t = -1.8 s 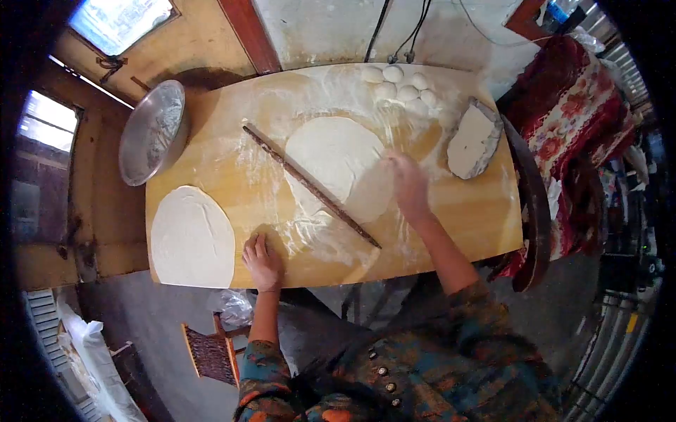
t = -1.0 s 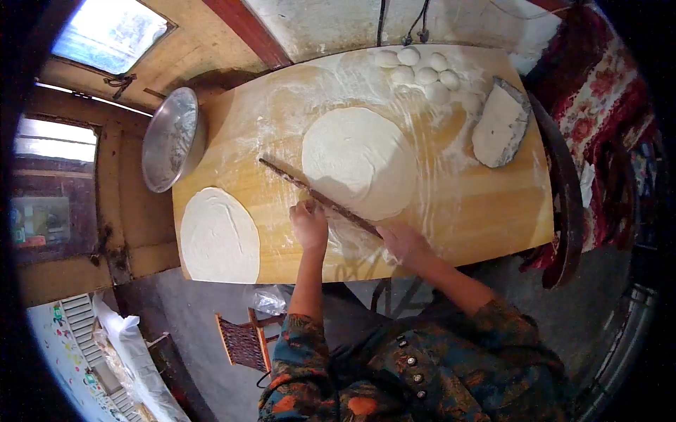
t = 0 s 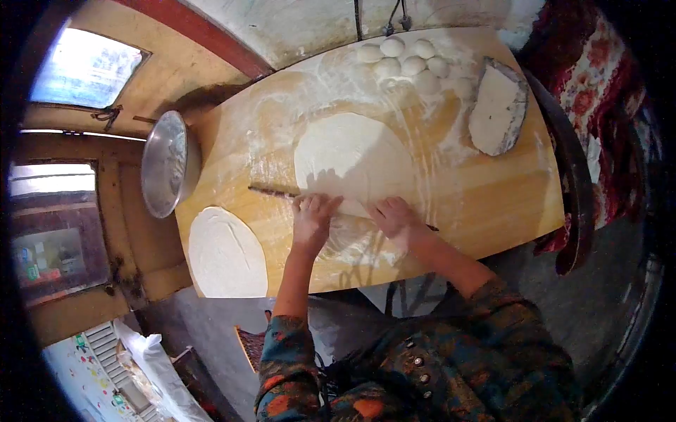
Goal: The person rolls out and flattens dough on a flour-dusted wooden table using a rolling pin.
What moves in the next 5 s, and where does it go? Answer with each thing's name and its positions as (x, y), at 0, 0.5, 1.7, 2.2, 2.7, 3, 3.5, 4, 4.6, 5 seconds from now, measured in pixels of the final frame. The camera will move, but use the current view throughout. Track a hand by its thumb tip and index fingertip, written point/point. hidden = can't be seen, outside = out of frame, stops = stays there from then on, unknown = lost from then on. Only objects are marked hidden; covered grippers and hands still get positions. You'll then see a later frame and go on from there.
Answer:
long dark wooden rolling pin: (343, 207) (343, 231) (349, 218) (352, 201) (325, 107) (339, 158) (361, 266) (327, 222) (321, 218) (350, 188)
round dough sheet: (354, 167) (351, 184) (352, 207) (353, 187) (329, 104) (342, 146) (358, 205) (359, 202) (364, 192) (366, 178)
left hand: (326, 212)/(337, 197) (332, 243)/(342, 227) (346, 250)/(343, 226) (351, 241)/(335, 206) (297, 133)/(281, 118) (306, 187)/(289, 170) (329, 274)/(322, 257) (328, 231)/(319, 236) (327, 237)/(326, 218) (349, 177)/(347, 160)
right hand: (378, 223)/(369, 207) (364, 253)/(355, 230) (386, 238)/(384, 205) (403, 214)/(395, 188) (384, 103)/(382, 82) (406, 154)/(408, 129) (430, 255)/(424, 241) (381, 264)/(375, 251) (373, 270)/(366, 254) (374, 219)/(375, 199)

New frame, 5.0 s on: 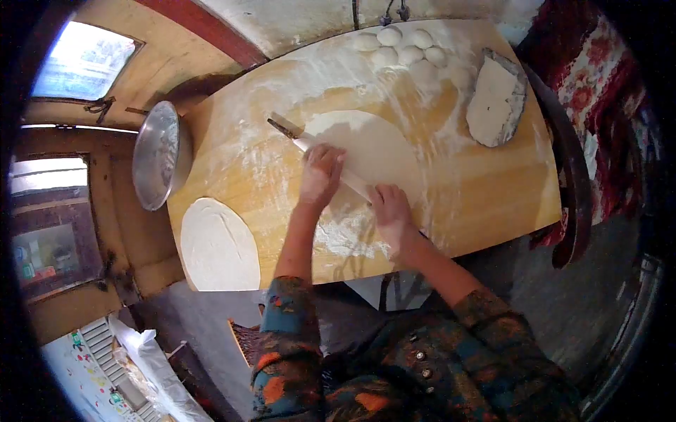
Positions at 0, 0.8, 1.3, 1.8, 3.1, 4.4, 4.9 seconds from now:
long dark wooden rolling pin: (344, 177) (360, 257) (334, 184) (316, 137) (311, 200) (322, 195) (318, 195)
round dough sheet: (361, 167) (357, 230) (336, 183) (317, 137) (331, 164) (335, 156) (332, 154)
left hand: (343, 166)/(341, 149) (337, 269)/(340, 251) (301, 182)/(277, 163) (261, 137)/(247, 123) (311, 212)/(305, 213) (323, 197)/(330, 186) (311, 211)/(308, 190)
right hand: (369, 209)/(370, 189) (391, 261)/(384, 238) (365, 172)/(362, 141) (357, 95)/(352, 70) (378, 233)/(370, 217) (447, 261)/(430, 244) (346, 235)/(339, 210)

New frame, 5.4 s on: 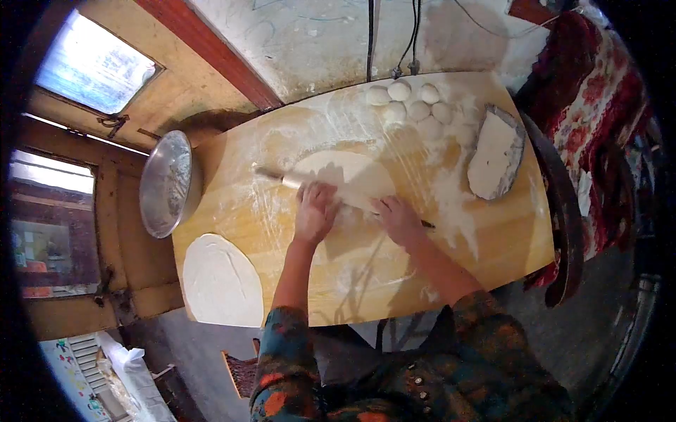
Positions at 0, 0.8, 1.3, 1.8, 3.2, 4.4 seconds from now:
long dark wooden rolling pin: (344, 196) (339, 220) (323, 181) (348, 238) (324, 247) (351, 288)
round dough sheet: (345, 183) (342, 220) (322, 181) (342, 203) (347, 206) (352, 252)
left hand: (336, 200)/(334, 188) (318, 219)/(296, 194) (272, 181)/(258, 166) (296, 268)/(285, 248) (318, 261)/(320, 240) (313, 255)/(308, 253)
right hand: (381, 220)/(374, 200) (361, 203)/(359, 172) (359, 157)/(362, 138) (409, 225)/(412, 201) (347, 272)/(339, 254) (334, 225)/(330, 217)

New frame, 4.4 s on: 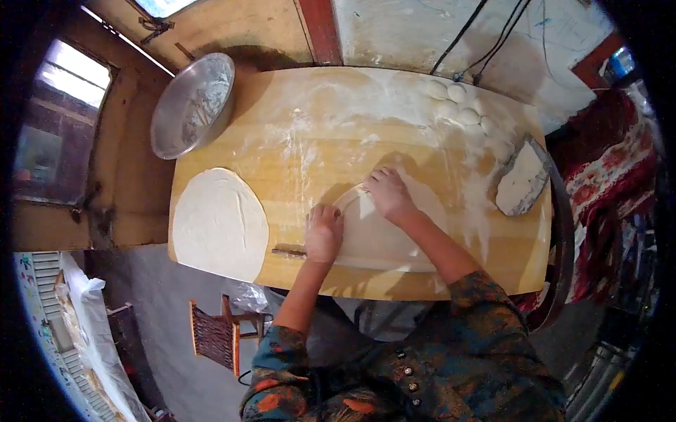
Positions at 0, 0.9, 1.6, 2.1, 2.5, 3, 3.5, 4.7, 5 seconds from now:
long dark wooden rolling pin: (370, 261) (370, 261) (393, 258) (400, 249) (399, 246) (385, 137) (392, 207) (371, 256) (367, 252)
round dough sheet: (380, 225) (373, 220) (401, 231) (405, 229) (402, 222) (387, 137) (396, 185) (395, 219) (402, 220)
left hand: (339, 217)/(335, 214) (323, 221)/(324, 204) (364, 264)/(372, 250) (378, 274)/(382, 247) (375, 275)/(373, 242) (328, 146)/(320, 130) (317, 222)/(312, 203) (363, 263)/(348, 261) (377, 261)/(372, 250)
right hand: (369, 193)/(367, 185) (396, 228)/(393, 202) (425, 266)/(423, 251) (422, 254)/(432, 226) (431, 255)/(429, 232) (437, 144)/(437, 125) (454, 215)/(460, 193) (414, 294)/(411, 281) (410, 297)/(406, 284)

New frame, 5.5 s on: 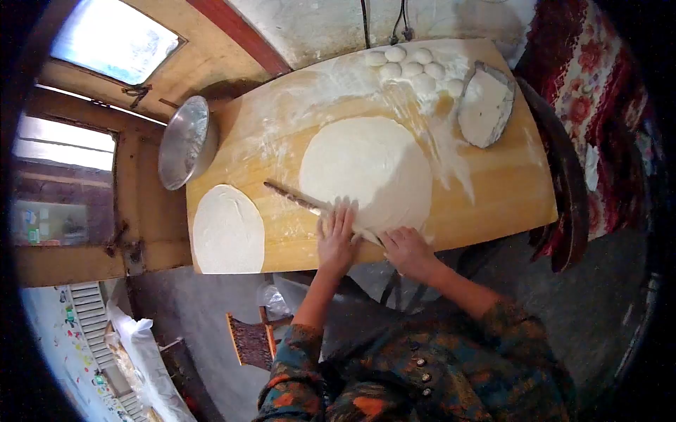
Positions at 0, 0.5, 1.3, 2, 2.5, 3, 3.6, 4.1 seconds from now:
long dark wooden rolling pin: (338, 218) (368, 198) (365, 167) (335, 112) (351, 174) (363, 254) (343, 234) (344, 233)
round dough sheet: (365, 176) (369, 168) (366, 166) (333, 112) (351, 155) (364, 195) (367, 194) (369, 194)
left hand: (357, 230)/(352, 207) (353, 210)/(354, 197) (340, 175)/(323, 150) (288, 141)/(276, 127) (296, 203)/(287, 185) (322, 267)/(315, 250) (341, 250)/(329, 251) (356, 242)/(356, 226)
right hand: (387, 253)/(382, 235) (412, 216)/(404, 200) (390, 154)/(392, 128) (379, 107)/(381, 86) (413, 172)/(414, 147) (429, 254)/(424, 241) (404, 277)/(390, 261) (403, 279)/(392, 263)

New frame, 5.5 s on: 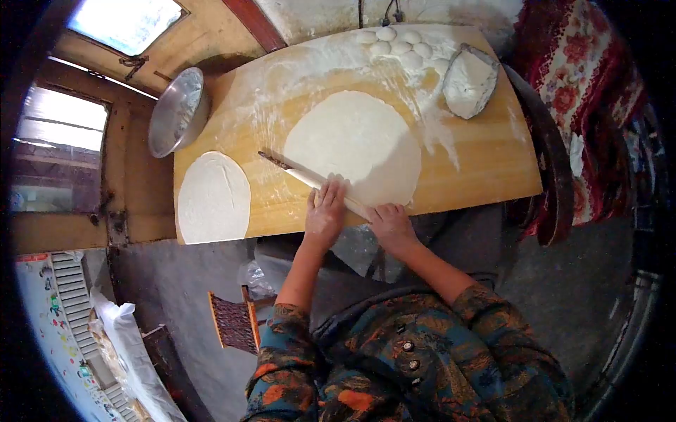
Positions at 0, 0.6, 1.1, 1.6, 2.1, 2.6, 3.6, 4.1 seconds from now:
long dark wooden rolling pin: (332, 192) (322, 203) (356, 159) (355, 174) (327, 120) (297, 88) (344, 194) (296, 157)
round dough sheet: (353, 153) (352, 154) (362, 136) (350, 155) (325, 119) (298, 87) (320, 129) (321, 130)
left hand: (341, 207)/(343, 185) (327, 223)/(330, 204) (354, 146)/(353, 131) (334, 190)/(339, 171) (303, 124)/(285, 107) (251, 108)/(242, 98) (293, 217)/(276, 203) (290, 176)/(282, 181)
right hand: (371, 226)/(369, 209) (367, 238)/(358, 223) (375, 192)/(375, 168) (381, 175)/(380, 151) (343, 101)/(342, 79) (339, 60)/(334, 46) (403, 188)/(399, 177) (346, 186)/(339, 172)

